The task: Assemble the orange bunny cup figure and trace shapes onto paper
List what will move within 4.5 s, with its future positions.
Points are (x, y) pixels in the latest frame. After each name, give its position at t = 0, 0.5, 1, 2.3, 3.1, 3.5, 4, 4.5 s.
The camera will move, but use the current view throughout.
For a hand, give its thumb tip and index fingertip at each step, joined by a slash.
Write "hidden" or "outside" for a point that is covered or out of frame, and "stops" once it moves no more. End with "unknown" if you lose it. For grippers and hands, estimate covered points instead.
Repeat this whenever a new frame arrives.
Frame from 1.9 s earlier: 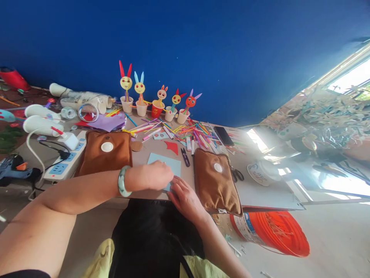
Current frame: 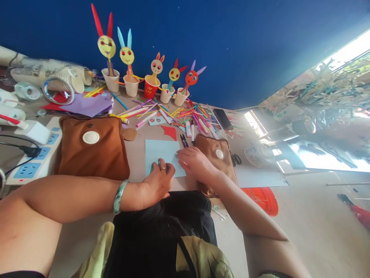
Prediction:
light blue paper sheet: (164, 156) (160, 154) (177, 169) stops
brown cardboard circle: (129, 134) (129, 134) (128, 134) (160, 152) stops
left hand: (168, 192)/(170, 170) (169, 191)/(173, 171) (168, 189)/(172, 171) (172, 182)/(174, 176) (161, 178)/(166, 166) stops
right hand: (180, 161)/(175, 160) (171, 160)/(167, 159) (128, 143)/(133, 133) (164, 159)/(160, 146) (165, 158)/(160, 147) (165, 159)/(165, 148) (165, 157)/(163, 148) (166, 156)/(162, 147)

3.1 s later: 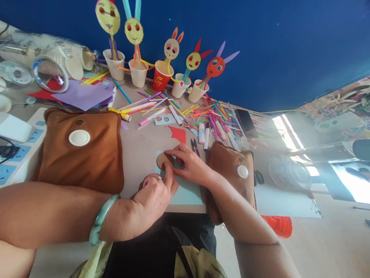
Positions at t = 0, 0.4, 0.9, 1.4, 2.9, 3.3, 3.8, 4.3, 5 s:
left hand: (161, 189)/(169, 175) (158, 191)/(169, 176) (161, 195)/(174, 181) (160, 191)/(169, 178) stops

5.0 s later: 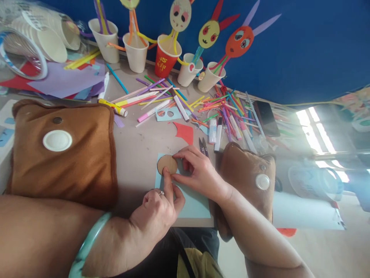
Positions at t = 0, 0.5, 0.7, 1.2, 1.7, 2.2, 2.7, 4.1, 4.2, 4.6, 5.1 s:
white marker pen: (181, 108) (181, 108) (181, 108) (181, 108) (181, 108) (181, 108) (181, 108) (176, 97) (175, 96) (172, 108) (172, 122)
left hand: (162, 197)/(170, 186) (160, 199)/(171, 188) (161, 199)/(171, 188) (162, 197)/(170, 187) (162, 195)/(166, 189) (159, 194)/(168, 181) (159, 182)/(164, 171) (162, 182)/(171, 170) stops
right hand: (173, 173)/(174, 159) (188, 163)/(184, 158) (189, 162)/(183, 158) (177, 164)/(174, 162) (173, 168)/(172, 168) (172, 168)/(172, 167) (175, 164)/(172, 166) (171, 100)/(178, 97) (173, 98)/(177, 94) (171, 108)/(171, 107) (164, 126)/(168, 122)

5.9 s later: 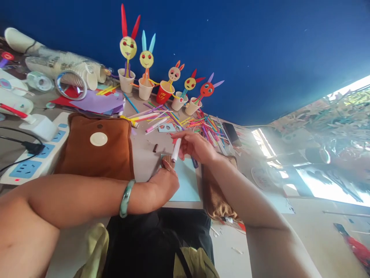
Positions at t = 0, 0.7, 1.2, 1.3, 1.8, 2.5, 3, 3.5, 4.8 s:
white marker pen: (176, 151) (192, 134) (183, 139) (180, 138) (174, 142) (171, 144) (171, 144) (172, 143) (180, 139)
right hand: (182, 137)/(173, 139) (178, 138)/(174, 141) (172, 143)/(169, 150) (171, 144)/(170, 147) (166, 146)/(167, 150) (164, 149)/(166, 153) (164, 149)/(166, 152) (164, 147)/(167, 151) (172, 142)/(175, 146)

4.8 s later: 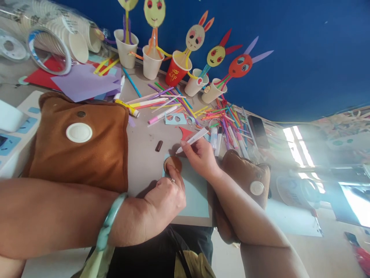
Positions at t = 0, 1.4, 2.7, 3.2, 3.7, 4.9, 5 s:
white marker pen: (192, 140) (191, 141) (257, 194) (192, 203) (174, 197) (179, 199) (182, 199)
left hand: (169, 183)/(177, 171) (172, 184)/(179, 171) (171, 174)/(169, 181) (165, 168)/(165, 175) stops
right hand: (179, 141)/(183, 145) (181, 143)/(183, 146) (233, 185)/(237, 183) (181, 195)/(182, 193) (169, 190)/(164, 188) (173, 193)/(170, 191) (175, 193)/(172, 192)

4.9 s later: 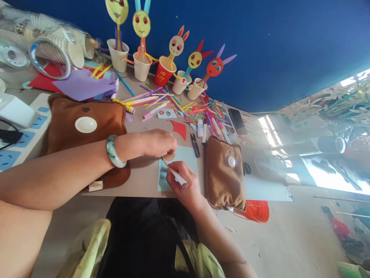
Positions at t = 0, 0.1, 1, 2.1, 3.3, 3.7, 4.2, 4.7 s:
white marker pen: (176, 175) (178, 175) (190, 168) (190, 149) (190, 154) (191, 162) (193, 165) (186, 165)
left hand: (164, 152)/(163, 159) (164, 153)/(163, 159) (163, 153)/(161, 157) (168, 153)/(164, 159) (168, 153)/(163, 157) (165, 153)/(165, 158) (163, 151)/(166, 157) (168, 155)/(172, 146)
right hand: (170, 171)/(167, 170) (171, 171)/(170, 170) (182, 165)/(182, 166) (183, 145)/(183, 148) (184, 151)/(184, 153) (184, 158)/(184, 161) (185, 161)/(185, 164) (183, 170)/(177, 159)

